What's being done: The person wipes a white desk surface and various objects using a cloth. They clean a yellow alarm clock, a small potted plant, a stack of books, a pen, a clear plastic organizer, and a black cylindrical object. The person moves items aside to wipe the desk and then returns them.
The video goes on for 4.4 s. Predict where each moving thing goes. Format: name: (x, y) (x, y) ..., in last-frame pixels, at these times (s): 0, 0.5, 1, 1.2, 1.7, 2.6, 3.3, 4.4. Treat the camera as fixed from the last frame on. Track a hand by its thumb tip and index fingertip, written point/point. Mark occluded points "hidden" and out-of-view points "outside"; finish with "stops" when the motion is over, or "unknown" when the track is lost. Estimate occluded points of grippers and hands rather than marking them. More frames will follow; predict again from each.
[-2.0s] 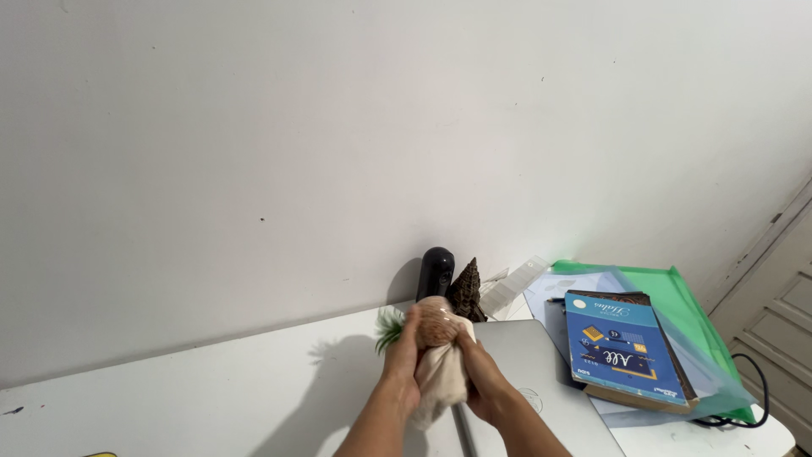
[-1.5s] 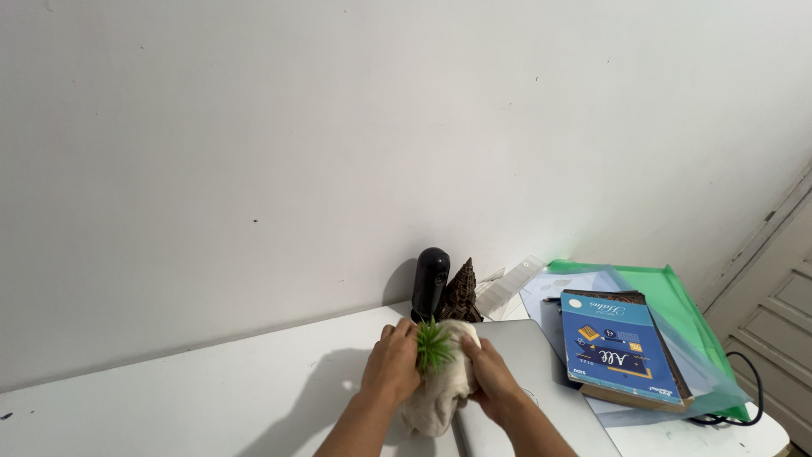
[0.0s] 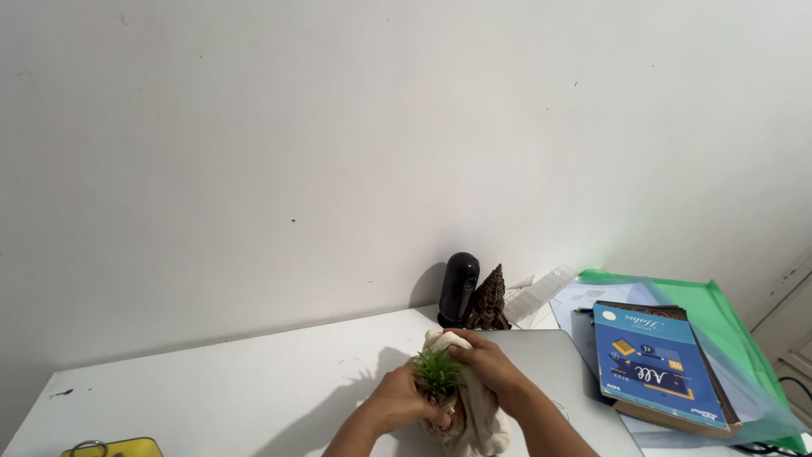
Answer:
cream cloth: (477, 409) (453, 419) (462, 369) (455, 382) (445, 395) (427, 371) (548, 348) (660, 378)
small potted plant: (438, 383) (437, 357) (427, 367) (424, 371) (379, 352) (236, 400) (236, 400) hidden
blue notebook: (651, 362) (651, 362) (651, 362) (651, 362) (651, 362) (651, 362) (651, 362) (617, 330)
left hand: (444, 424)/(436, 377) (455, 376)/(435, 349) (431, 395)/(414, 381) (439, 382)/(417, 356) (393, 334)/(366, 358) (280, 416)/outside (504, 347)/(474, 319) (587, 370)/(573, 366)
right hand: (452, 347)/(448, 333) (472, 348)/(463, 360) (440, 343)/(449, 319) (430, 356)/(428, 326) (439, 382)/(434, 344) (422, 352)/(421, 322) (568, 324)/(574, 297) (692, 358)/(693, 335)

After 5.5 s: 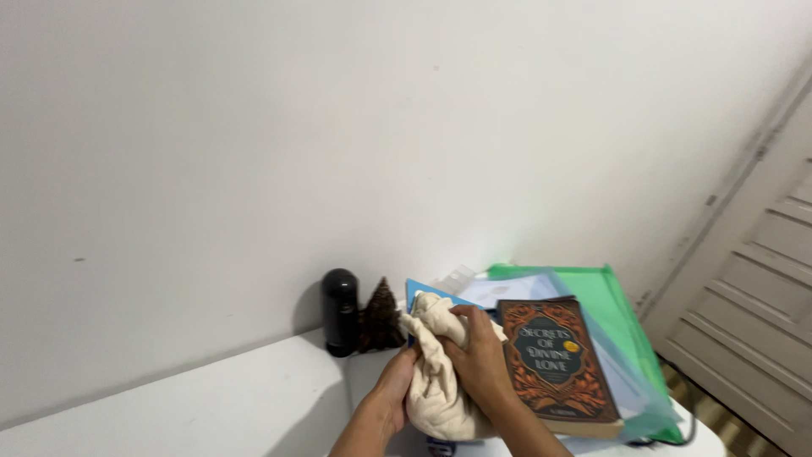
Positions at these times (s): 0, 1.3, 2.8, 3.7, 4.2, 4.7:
cream cloth: (438, 374) (458, 355) (419, 374) (461, 372) (449, 376) (431, 390)
blue notebook: (429, 297) (404, 377) (410, 420) (425, 405) (342, 410) (246, 455)
left hand: (421, 334)/(449, 345) (388, 345)/(405, 348) (394, 329)/(415, 338) (442, 359)/(446, 344) (329, 384)/(334, 366) outside
right hand: (442, 340)/(454, 311) (475, 341)/(517, 326) (430, 371)/(448, 336) (469, 362)/(499, 337) (478, 357)/(496, 332) (453, 361)/(468, 335)

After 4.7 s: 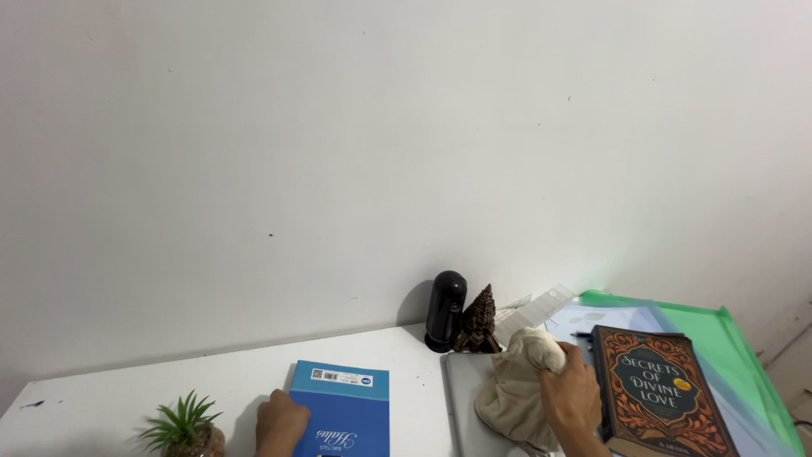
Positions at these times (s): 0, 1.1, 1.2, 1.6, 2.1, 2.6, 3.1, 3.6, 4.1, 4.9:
cream cloth: (518, 391) (702, 420) (683, 411) (648, 404) (630, 371) (624, 394) (619, 357) (632, 375) (651, 382) (727, 389)
blue notebook: (340, 411) hidden hidden hidden (337, 377) stops
thick dark book with orange ornament: (657, 391) (657, 391) (644, 365) (629, 364) (632, 387) (645, 365) (639, 389) (644, 389) (628, 363) (653, 415)
left hand: (305, 412)/(288, 407) (636, 418)/(605, 381) (624, 416)/(591, 388) (601, 395)/(570, 387) (585, 389)/(581, 391) (586, 388)/(588, 391) (605, 399)/(586, 399) (605, 377)/(614, 396) (610, 350)/(627, 383) (588, 365)/(601, 395)
right hand: (544, 368)/(560, 347) (745, 423)/(765, 391) (717, 411)/(738, 375) (644, 395)/(655, 355) (628, 365)/(646, 333) (612, 408)/(632, 369) (608, 356)/(625, 324) (623, 380)/(651, 349) (629, 414)/(683, 372) (716, 411)/(739, 392)

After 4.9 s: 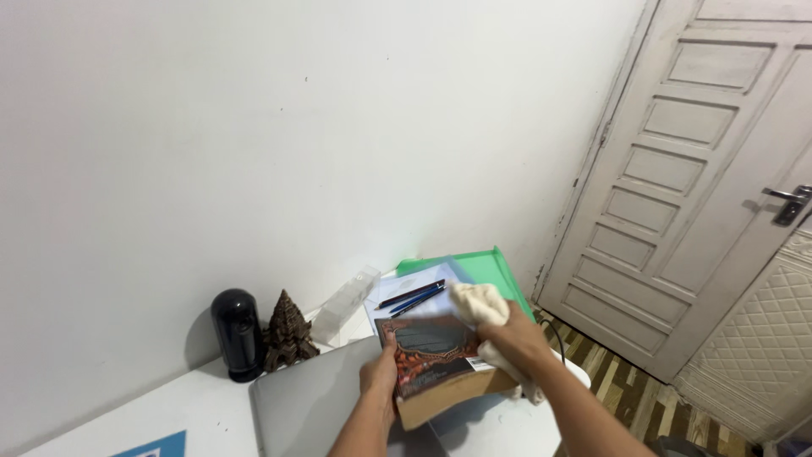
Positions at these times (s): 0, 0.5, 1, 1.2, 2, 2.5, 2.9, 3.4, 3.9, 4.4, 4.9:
cream cloth: (485, 315) (388, 330) (413, 342) (409, 341) (432, 302) (423, 309) (446, 334) (439, 355) (414, 374) (425, 357) (425, 357)
thick dark book with orange ornament: (438, 362) (406, 402) (390, 372) (393, 363) (404, 339) (402, 371) (403, 346) (398, 371) (339, 374) outside outside
left hand: (392, 334)/(411, 356) (382, 344)/(397, 350) (361, 316)/(369, 344) (370, 319)/(371, 344) (378, 289)/(389, 312) (397, 305)/(398, 331) (370, 300)/(376, 322) (381, 353)/(374, 352) (300, 371)/(298, 370) outside outside
right hand: (477, 338)/(495, 312) (381, 324)/(400, 300) (421, 343)/(435, 319) (416, 341)/(436, 316) (434, 304)/(456, 283) (423, 304)/(452, 291) (444, 336)/(455, 341) (435, 359)/(464, 329) (397, 346)/(419, 326) (197, 452)/outside outside

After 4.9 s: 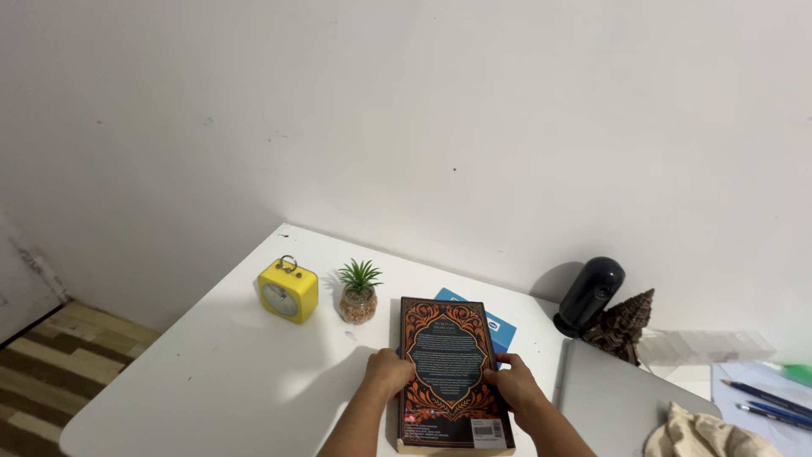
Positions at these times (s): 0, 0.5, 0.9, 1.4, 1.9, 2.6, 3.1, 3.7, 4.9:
thick dark book with orange ornament: (449, 371) (447, 328) stops
bunch of blue and black pens: (774, 405) (774, 405) (774, 405) (774, 405) outside outside (789, 393) (496, 286) hidden
left hand: (412, 370)/(404, 370) (540, 324)/(518, 297) (729, 419)/(705, 377) outside/(786, 416) (789, 456)/(788, 414) outside/(771, 444) (745, 404)/(741, 398) (497, 308)/(489, 309) (640, 329)/(623, 307)
right hand: (486, 370)/(491, 362) (563, 359)/(579, 347) outside outside outside outside outside (552, 326)/(546, 325) (656, 366)/(658, 353)

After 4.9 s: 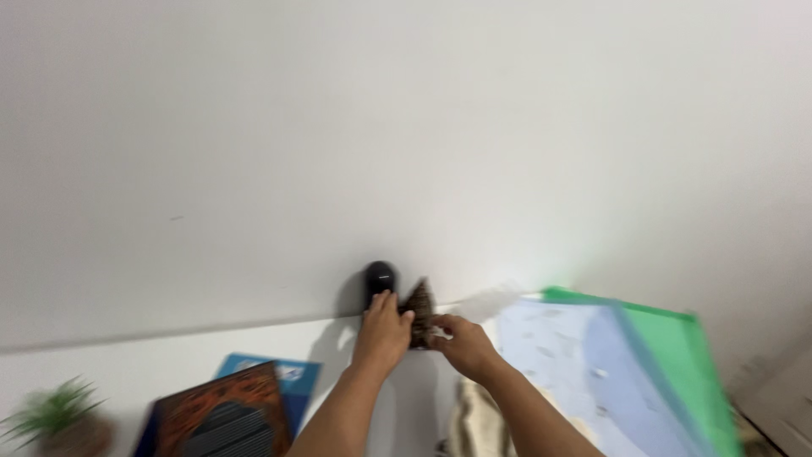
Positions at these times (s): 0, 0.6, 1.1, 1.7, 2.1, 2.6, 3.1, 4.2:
cream cloth: (482, 421) (482, 421) (482, 421) (556, 356) (520, 396) (567, 384) (541, 340) (564, 375)
clear plastic organizer: (486, 302) (486, 302) (492, 306) (487, 326) (485, 326) (521, 384) (511, 301) (527, 317)
left hand: (407, 312)/(392, 294) (490, 318)/(480, 287) (476, 334)/(463, 311) (448, 351)/(480, 330) (459, 356)/(491, 351) (485, 360)/(512, 357) (502, 330)/(491, 330) (493, 350)/(491, 328)
right hand: (432, 339)/(435, 323) (582, 355)/(588, 338) (527, 386)/(534, 370) (577, 304)/(568, 302) (509, 329)/(515, 310) (522, 326)/(523, 314) (558, 297)/(569, 280) (604, 319)/(607, 315)

